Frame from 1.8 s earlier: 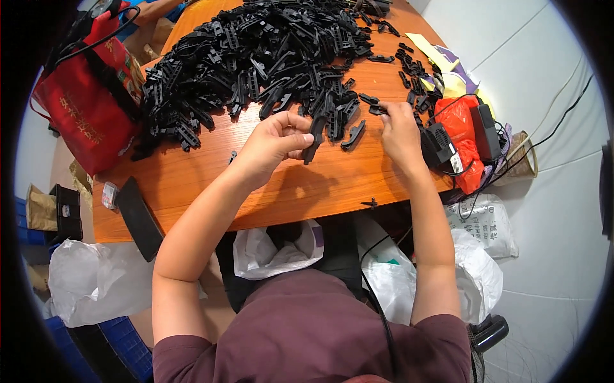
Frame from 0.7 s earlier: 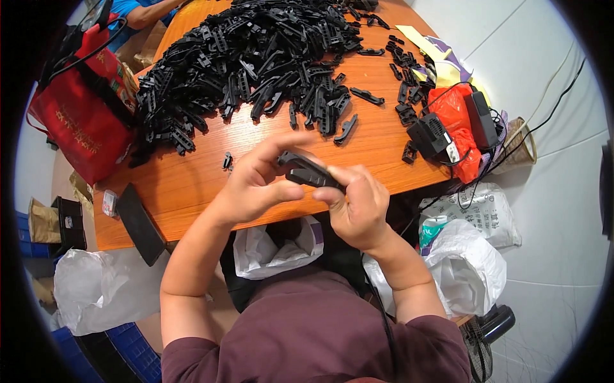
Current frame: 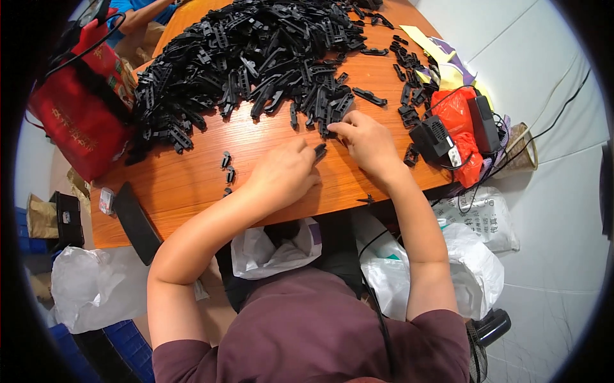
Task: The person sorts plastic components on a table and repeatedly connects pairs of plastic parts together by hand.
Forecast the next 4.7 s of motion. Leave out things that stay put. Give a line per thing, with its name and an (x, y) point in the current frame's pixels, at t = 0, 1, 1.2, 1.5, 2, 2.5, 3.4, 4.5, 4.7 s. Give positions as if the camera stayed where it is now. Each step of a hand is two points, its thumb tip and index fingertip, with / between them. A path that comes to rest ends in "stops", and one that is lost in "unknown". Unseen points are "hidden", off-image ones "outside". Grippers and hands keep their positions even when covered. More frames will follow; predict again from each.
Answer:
black plastic clip base: (318, 153) (311, 156) (312, 157) (318, 178) hidden hidden hidden hidden hidden
black plastic clip lever: (331, 129) (311, 168) (312, 168) (320, 184) hidden hidden hidden hidden hidden
black plastic clip base: hidden hidden hidden hidden hidden (268, 82) (280, 118) (283, 138) (291, 136)
black plastic clip lever: hidden hidden hidden hidden hidden (301, 119) (285, 131) (293, 150) (298, 148)
left hand: (309, 173)/(307, 160) (309, 178)/(314, 151) (312, 184)/(313, 158) (305, 197)/(308, 168) (318, 107)/(310, 98) (271, 94)/(263, 90) (245, 128)/(272, 104) (284, 158)/(279, 125) (292, 156)/(289, 119)
right hand: (349, 135)/(339, 127) (327, 172)/(326, 162) (329, 175)/(329, 161) (328, 189)/(326, 171) (299, 218)/(300, 199) (308, 132)/(305, 126) (300, 142)/(304, 128) (301, 159)/(309, 120) (307, 160)/(318, 136)

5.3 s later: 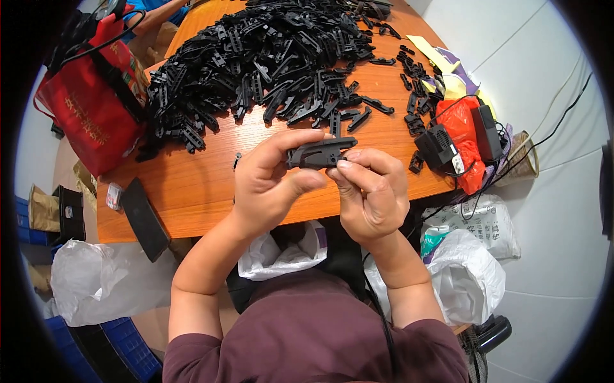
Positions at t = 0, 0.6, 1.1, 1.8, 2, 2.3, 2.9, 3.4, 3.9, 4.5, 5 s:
black plastic clip base: (322, 146) (294, 196) hidden hidden hidden hidden hidden hidden hidden hidden hidden
black plastic clip lever: (320, 159) (294, 204) hidden hidden hidden hidden hidden hidden hidden hidden hidden
black plastic clip base: hidden hidden (314, 139) (292, 139) (297, 144) (306, 147) (307, 175) hidden hidden hidden hidden
black plastic clip lever: hidden hidden hidden (317, 140) (294, 158) (306, 157) (310, 181) hidden hidden hidden hidden
black plastic clip base: hidden hidden hidden hidden hidden hidden hidden (275, 112) (267, 122) (294, 136) (311, 139)
black plastic clip lever: hidden hidden hidden hidden hidden hidden hidden hidden (351, 110) (299, 143) (308, 150)
left hand: (317, 176)/(317, 135) (287, 161)/(294, 119) (300, 134)/(310, 131) (288, 140)/(288, 138) (294, 146)/(300, 142) (306, 164)/(309, 134) (299, 189)/(306, 158) (269, 117)/(264, 112) (269, 114)/(268, 120) (296, 126)/(307, 123) (306, 167)/(312, 131)
right hand: (330, 170)/(342, 160) (305, 218)/(310, 196) (361, 115)/(358, 109) (334, 134)/(326, 123) (309, 159)/(308, 145) (317, 162)/(318, 150) (316, 195)/(318, 175) (357, 128)/(354, 121) (362, 112)/(356, 101) (316, 147)/(309, 130) (325, 158)/(319, 151)

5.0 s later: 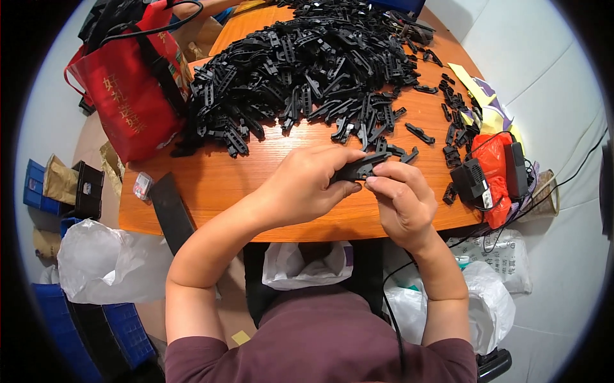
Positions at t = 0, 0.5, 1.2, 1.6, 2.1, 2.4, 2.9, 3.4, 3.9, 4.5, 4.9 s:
black plastic clip base: (363, 163) (350, 192) hidden hidden hidden hidden hidden hidden hidden hidden hidden
black plastic clip lever: (359, 173) (352, 200) hidden hidden hidden hidden hidden hidden hidden hidden hidden
black plastic clip base: hidden hidden (320, 117) (327, 127) (343, 153) (341, 162) (331, 240) hidden hidden hidden hidden
black plastic clip lever: hidden hidden (334, 123) (338, 143) (342, 163) (341, 170) (330, 246) hidden hidden hidden hidden
black plastic clip base: hidden hidden hidden hidden hidden hidden hidden (321, 123) (332, 136) (355, 152) (357, 167)
black plastic clip lever: hidden hidden hidden hidden hidden hidden hidden (407, 117) (356, 145) (352, 163) (358, 174)
left hand: (354, 189)/(364, 156) (338, 204)/(351, 172) (316, 123)/(317, 116) (323, 133)/(329, 113) (347, 176)/(347, 140) (341, 178)/(345, 150) (318, 153)/(321, 138) (320, 127)/(310, 126) (330, 132)/(339, 131) (355, 184)/(360, 147) (345, 183)/(354, 157)
right hand: (373, 183)/(371, 177) (360, 212)/(361, 192) (344, 139)/(339, 136) (350, 157)/(350, 143) (351, 172)/(358, 157) (350, 178)/(360, 155) (341, 249)/(346, 231) (412, 120)/(404, 111) (377, 147)/(363, 129) (366, 173)/(365, 153) (361, 182)/(370, 155)

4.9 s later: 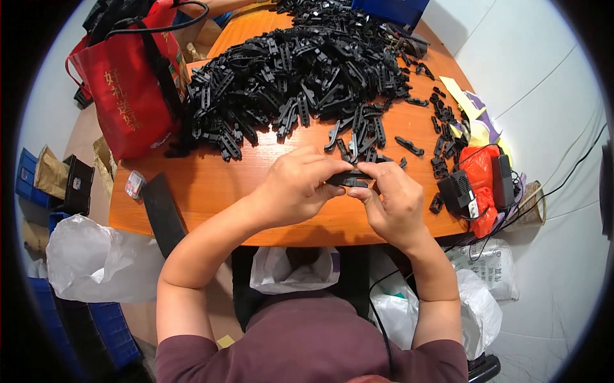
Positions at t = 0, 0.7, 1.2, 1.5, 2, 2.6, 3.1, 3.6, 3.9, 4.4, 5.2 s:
black plastic clip base: hidden hidden (333, 137) (354, 159) (347, 173) (326, 238) (308, 221) stops
black plastic clip lever: hidden hidden (344, 162) (340, 173) (343, 183) (326, 242) (304, 218) stops
black plastic clip base: hidden hidden hidden hidden hidden hidden (345, 132) (319, 132) (341, 155) (342, 169) (324, 202)
black plastic clip lever: hidden hidden hidden hidden hidden hidden (375, 123) (366, 125) (346, 167) (342, 180) (318, 201)
left hand: (337, 191)/(347, 167) (324, 141)/(324, 137) (324, 140)/(332, 137) (338, 162)/(345, 155) (345, 194)/(350, 166) (335, 209)/(338, 182) (335, 134)/(337, 132) (321, 140)/(317, 121) (338, 166)/(348, 141) (339, 189)/(343, 157) (324, 132)/(321, 125)
right hand: (352, 191)/(362, 165) (336, 151)/(339, 144) (353, 167)/(348, 155) (352, 179)/(351, 171) (357, 190)/(357, 181) (336, 253)/(339, 240) (383, 130)/(376, 122) (371, 137)/(366, 129) (353, 180)/(355, 165) (352, 189)/(369, 161) (332, 220)/(341, 205)

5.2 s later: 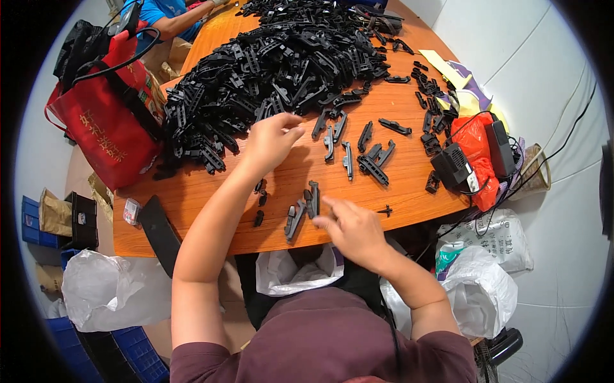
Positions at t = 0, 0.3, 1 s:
black plastic clip base: hidden (321, 113) (298, 138)
left hand: (301, 127)/(298, 120) (316, 121)/(310, 121) (296, 133)/(293, 134)
right hand: (322, 215)/(330, 199) (348, 114)/(345, 108) (369, 112)/(360, 108)

